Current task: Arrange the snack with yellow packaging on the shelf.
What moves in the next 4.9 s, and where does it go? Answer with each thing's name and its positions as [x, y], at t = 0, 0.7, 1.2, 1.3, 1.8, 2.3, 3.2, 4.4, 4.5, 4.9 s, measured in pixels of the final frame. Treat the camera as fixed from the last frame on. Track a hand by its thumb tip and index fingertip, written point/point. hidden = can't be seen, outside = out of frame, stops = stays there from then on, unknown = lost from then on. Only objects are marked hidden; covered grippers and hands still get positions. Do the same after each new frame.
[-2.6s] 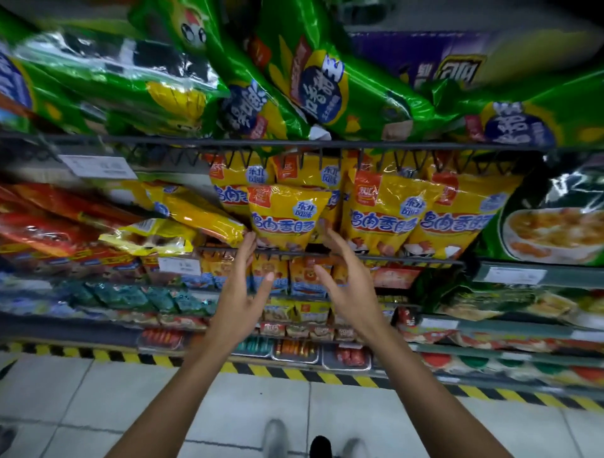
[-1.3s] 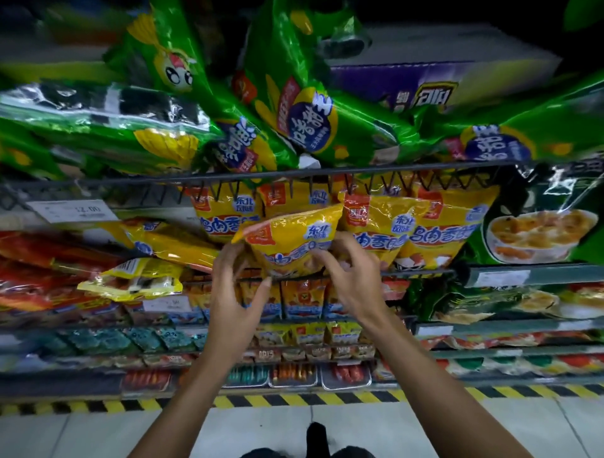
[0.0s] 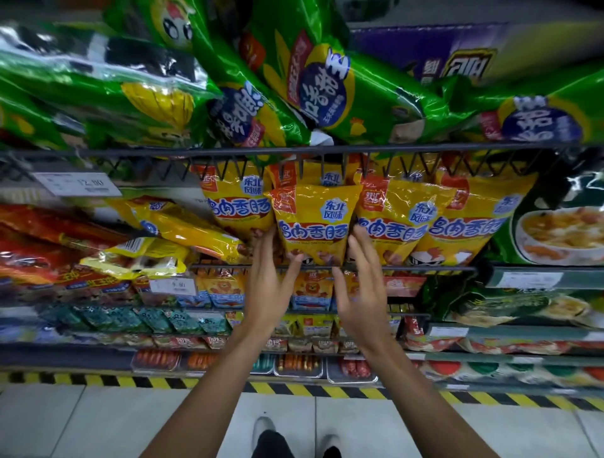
yellow chicken sausage pack: [184, 228] [184, 228] [184, 228] [184, 228] [163, 225] [207, 231] [208, 224] [145, 223] [147, 221] [112, 234]
left hand: [301, 252]/[276, 226] [313, 275]/[302, 236] [239, 302]/[246, 269] [221, 300]/[219, 264] [200, 286]/[204, 273] [200, 273]/[204, 267] [210, 247]/[221, 246] [221, 288]/[206, 246] [225, 287]/[209, 244] [194, 298]/[194, 270]
right hand: [334, 266]/[350, 232] [321, 271]/[332, 233] [291, 269]/[301, 231] [254, 266]/[255, 231] [192, 244]/[191, 210] [250, 251]/[266, 225] [254, 247]/[263, 243] [237, 272]/[256, 235] [234, 273]/[255, 235] [230, 288]/[237, 251]

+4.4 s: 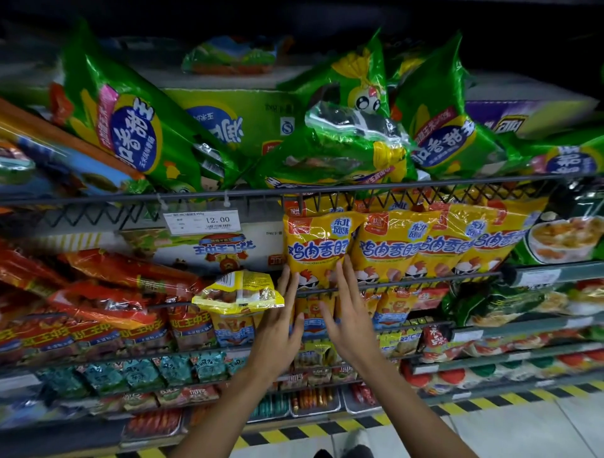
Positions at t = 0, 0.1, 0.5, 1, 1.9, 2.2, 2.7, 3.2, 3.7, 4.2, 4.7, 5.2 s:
yellow chicken sausage pack: [238, 293] [238, 293] [238, 293] [241, 293] [243, 312] [230, 315] [248, 328] [252, 331] [240, 298] [248, 255] [248, 259] [247, 260]
left hand: [305, 313]/[293, 274] [304, 313]/[294, 273] [279, 327]/[277, 300] [227, 311]/[212, 280] [224, 276]/[226, 267] [205, 278]/[208, 280] [207, 324]/[195, 286] [257, 336]/[249, 312] [240, 310]/[229, 282] [226, 282]/[207, 246] [231, 283]/[224, 255] [229, 275]/[222, 266]
right hand: [322, 296]/[343, 260] [318, 298]/[341, 259] [320, 311]/[328, 275] [251, 311]/[259, 266] [255, 299]/[257, 273] [256, 335]/[260, 295] [282, 329]/[270, 283] [272, 305]/[267, 233] [264, 318]/[261, 289] [266, 275]/[284, 279] [268, 279]/[264, 276] [260, 296]/[278, 258]

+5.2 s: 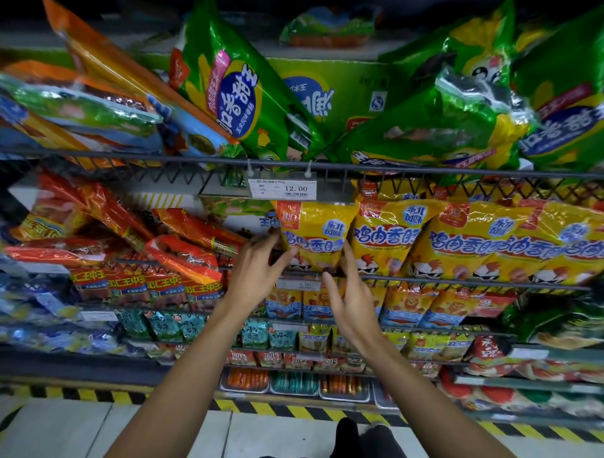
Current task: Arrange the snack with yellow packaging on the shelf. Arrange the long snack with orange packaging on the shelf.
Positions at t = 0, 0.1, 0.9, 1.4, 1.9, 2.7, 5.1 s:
orange sausage pack: [200, 231] [200, 231] [200, 231] [200, 231] [200, 231] [200, 231] [249, 218]
left hand: [294, 247]/[286, 239] [293, 236]/[284, 238] [301, 236]/[281, 248] [302, 236]/[284, 253] [300, 239]/[280, 253] [236, 309]/[231, 274] [235, 235]/[231, 215]
right hand: [323, 271]/[344, 237] [320, 263]/[344, 230] [341, 272]/[350, 243] [326, 278]/[335, 245] [323, 282]/[332, 246] [263, 291]/[262, 253] [279, 246]/[287, 226]

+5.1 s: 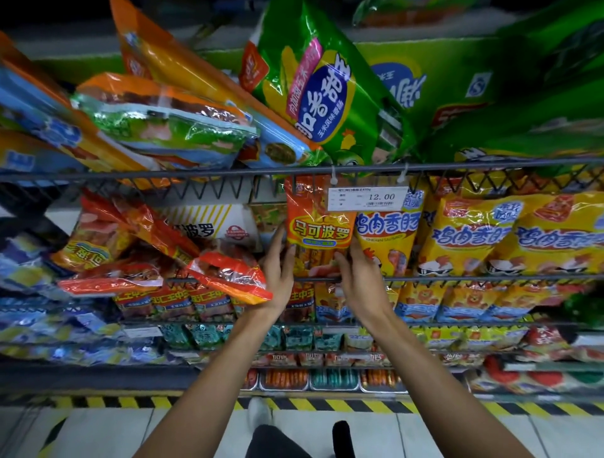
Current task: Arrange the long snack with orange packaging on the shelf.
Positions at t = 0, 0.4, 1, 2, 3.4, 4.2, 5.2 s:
orange sausage pack: [229, 276] [229, 276] [229, 276] [229, 276] [238, 274] [235, 232] [247, 230]
right hand: [343, 253]/[348, 230] [336, 261]/[346, 238] [332, 282]/[350, 251] [299, 302]/[303, 265] [253, 283]/[263, 258] [254, 225]/[267, 213] [257, 273]/[275, 241]

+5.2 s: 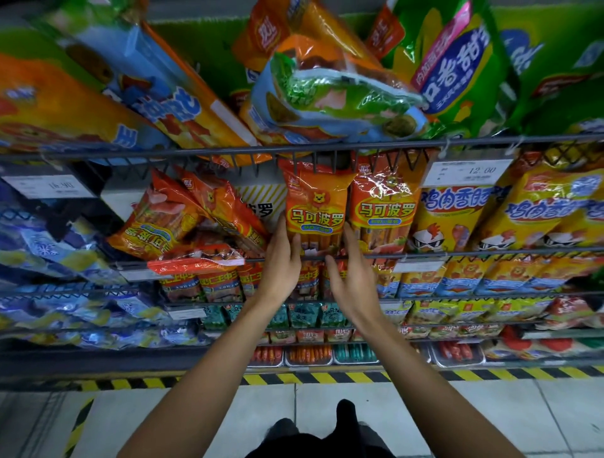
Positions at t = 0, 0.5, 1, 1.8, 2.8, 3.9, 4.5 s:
orange sausage pack: [226, 211] [226, 211] [226, 211] [226, 211] [245, 208] [250, 211] [254, 209]
left hand: [301, 232]/[289, 208] [318, 242]/[318, 208] [320, 240]/[316, 202] [275, 276]/[276, 245] [224, 256]/[215, 220] [246, 229]/[212, 194] [236, 232]/[230, 208]
right hand: [331, 251]/[347, 219] [324, 247]/[338, 210] [335, 265]/[342, 229] [297, 262]/[296, 230] [267, 226]/[273, 211] [266, 232]/[279, 202] [273, 227]/[279, 204]

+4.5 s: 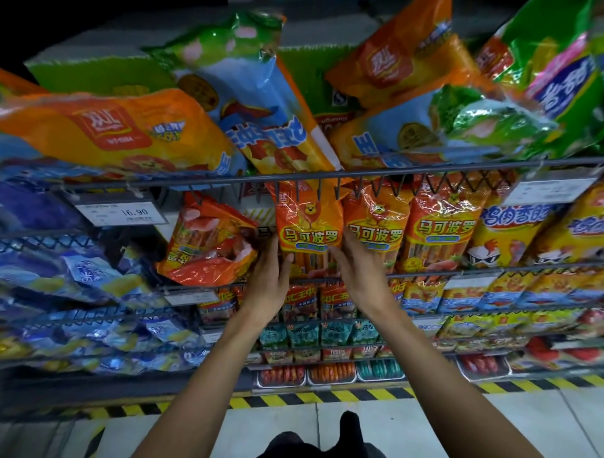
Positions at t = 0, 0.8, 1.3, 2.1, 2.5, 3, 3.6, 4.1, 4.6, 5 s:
left hand: [291, 252]/[281, 228] [295, 253]/[276, 226] [314, 278]/[305, 238] [352, 261]/[342, 229] [338, 265]/[338, 232] [337, 270]/[343, 238] [353, 262]/[363, 229] [343, 268]/[353, 235] [298, 251]/[277, 226] [296, 245]/[289, 227]
right hand: [332, 247]/[335, 223] [362, 256]/[391, 222] [357, 272]/[390, 238] [373, 255]/[413, 227] [377, 250]/[394, 238] [401, 245]/[403, 236] [395, 250]/[415, 221] [404, 238]/[423, 211] [314, 288]/[336, 249] [323, 284]/[347, 249]

